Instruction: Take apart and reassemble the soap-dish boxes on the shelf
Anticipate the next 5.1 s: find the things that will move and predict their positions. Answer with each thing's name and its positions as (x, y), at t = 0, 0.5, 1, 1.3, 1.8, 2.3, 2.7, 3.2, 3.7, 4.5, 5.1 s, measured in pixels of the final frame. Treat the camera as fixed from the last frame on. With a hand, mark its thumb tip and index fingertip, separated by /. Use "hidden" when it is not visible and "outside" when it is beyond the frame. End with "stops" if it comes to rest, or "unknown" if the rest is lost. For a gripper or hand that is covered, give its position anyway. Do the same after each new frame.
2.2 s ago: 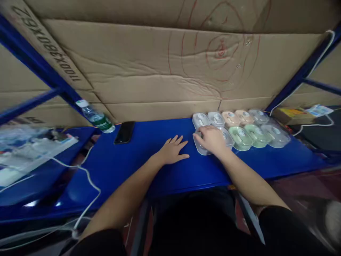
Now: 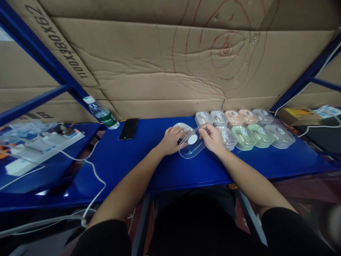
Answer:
clear soap-dish lid: (192, 143) (186, 150) (178, 151) (178, 150) (172, 152) (172, 145) (154, 124) (146, 125) (146, 123) (144, 125) (144, 125)
gray slotted soap-dish tray: (182, 132) (166, 128) (161, 127) (169, 127) (184, 132) (186, 131) (187, 133) (180, 136) (182, 135) (183, 133) (186, 124)
left hand: (187, 144)/(187, 134) (169, 130)/(167, 128) (169, 132)/(166, 129) (173, 134)/(174, 129) (177, 129)/(181, 129) (178, 153)/(176, 139) (155, 133)/(162, 126) (161, 132)/(153, 127) (160, 130)/(152, 124) (187, 138)/(171, 120) (187, 132)/(188, 125)
right hand: (199, 128)/(199, 133) (192, 138)/(190, 132) (186, 162)/(180, 148) (187, 164)/(184, 153) (182, 165)/(181, 159) (181, 149)/(179, 135) (188, 144)/(184, 139) (186, 145)/(181, 144) (187, 140)/(183, 138) (186, 142)/(183, 138) (187, 138)/(187, 136)

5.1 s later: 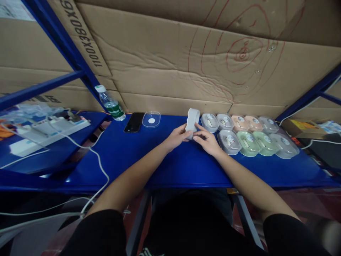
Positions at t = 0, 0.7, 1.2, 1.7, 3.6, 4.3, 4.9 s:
gray slotted soap-dish tray: (192, 124) (197, 129) (200, 126) (197, 128) (169, 116) (171, 120) (170, 121)
cream soap-dish base: hidden (191, 133) (174, 125) (172, 123) (186, 127) (196, 124) (188, 127)
left hand: (193, 132)/(194, 125) (191, 144)/(189, 135) (180, 134)/(170, 129) (174, 131)/(170, 124) (173, 122)/(161, 107) (174, 127)/(175, 126) (176, 129)/(172, 126)
right hand: (193, 137)/(192, 135) (193, 141)/(196, 131) (207, 124)/(196, 123) (207, 123)/(193, 125) (186, 143)/(186, 130) (198, 127)/(198, 132) (189, 140)/(191, 129)

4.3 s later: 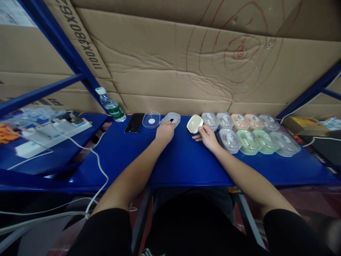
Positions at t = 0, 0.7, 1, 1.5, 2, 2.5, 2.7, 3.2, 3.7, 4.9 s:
cream soap-dish base: (195, 124) (188, 127) (186, 124) (186, 122) (182, 122) stops
clear soap-dish lid: (210, 119) (210, 119) (210, 119) (210, 119) (208, 122) (204, 125) (203, 125) (195, 127) (194, 133) (147, 109)
gray slotted soap-dish tray: (210, 122) (210, 122) (210, 122) (210, 122) (208, 124) (204, 127) (203, 127) (195, 130) (193, 137) (193, 139)
left hand: (174, 128)/(175, 126) (176, 129)/(172, 126) (173, 125)/(170, 119) (186, 138)/(186, 134) (186, 138)/(186, 131) (187, 138)/(188, 127) (188, 137)/(189, 125) (191, 137)/(186, 120) (191, 144)/(186, 121) (154, 119)/(150, 119)
right hand: (197, 126)/(197, 132) (189, 140)/(191, 129) (188, 137)/(190, 129) (192, 134)/(193, 123) (196, 133)/(200, 122) (198, 132)/(202, 123) (199, 135)/(201, 123) (197, 134)/(197, 125) (196, 137)/(195, 129) (195, 135)/(196, 125)

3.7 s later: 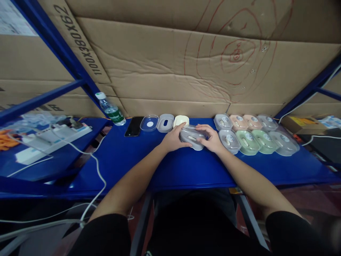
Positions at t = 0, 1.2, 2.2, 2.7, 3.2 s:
clear soap-dish lid: (193, 134) (147, 112) (150, 121) stops
left hand: (191, 145)/(185, 123) (154, 121)/(150, 122) (156, 126)/(146, 123) (157, 125)/(145, 122) (176, 127)/(173, 120)
right hand: (196, 139)/(195, 130) (194, 136)/(195, 127) (191, 140)/(192, 132) (191, 142)/(191, 133) (191, 147)/(190, 134)

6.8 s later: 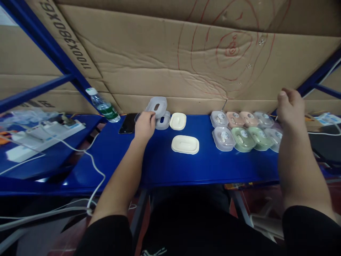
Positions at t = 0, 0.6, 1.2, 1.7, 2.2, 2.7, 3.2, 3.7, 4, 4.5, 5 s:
gray slotted soap-dish tray: (156, 107) (161, 116) stops
cream soap-dish base: (185, 144) (183, 144) (185, 142) (187, 132) (182, 116) (178, 120) stops
clear soap-dish lid: (224, 137) (224, 137) (224, 137) (224, 137) (224, 137) (224, 137) (224, 137) (224, 137) (224, 137) (209, 137) (192, 136)
gray slotted soap-dish tray: (224, 139) (224, 139) (224, 139) (224, 139) (224, 139) (224, 139) (224, 139) (224, 139) (224, 139) (210, 141) (192, 139)
left hand: (155, 117)/(156, 115) (163, 124)/(163, 122) (163, 126)/(164, 122) (168, 125)/(166, 115) (164, 125)/(162, 118) (163, 126)/(163, 121) (162, 125)/(162, 122) (164, 127)/(164, 123) (164, 127)/(164, 123) (166, 126)/(164, 122) (185, 143)/(185, 128)

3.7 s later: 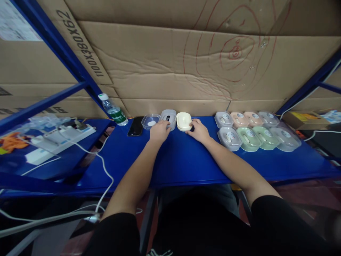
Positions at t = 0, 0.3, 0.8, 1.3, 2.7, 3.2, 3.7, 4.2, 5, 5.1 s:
clear soap-dish lid: (230, 137) (230, 137) (216, 137) (198, 136) (151, 119) stops
gray slotted soap-dish tray: (230, 139) (230, 139) (216, 140) (198, 139) (199, 140) (199, 140) (194, 142) (197, 141) stops
left hand: (170, 128)/(170, 124) (170, 128)/(170, 124) (172, 127)/(170, 123) (192, 144)/(191, 129) (152, 124)/(149, 122) (154, 127)/(149, 121) (178, 130)/(173, 116) (199, 152)/(199, 131) (198, 151)/(199, 134) (197, 151)/(198, 134)
right hand: (187, 132)/(189, 126) (193, 129)/(198, 120) (202, 139)/(202, 124) (203, 147)/(199, 128) (209, 130)/(206, 126) (203, 152)/(200, 128) (198, 152)/(194, 132) (198, 150)/(196, 137) stops

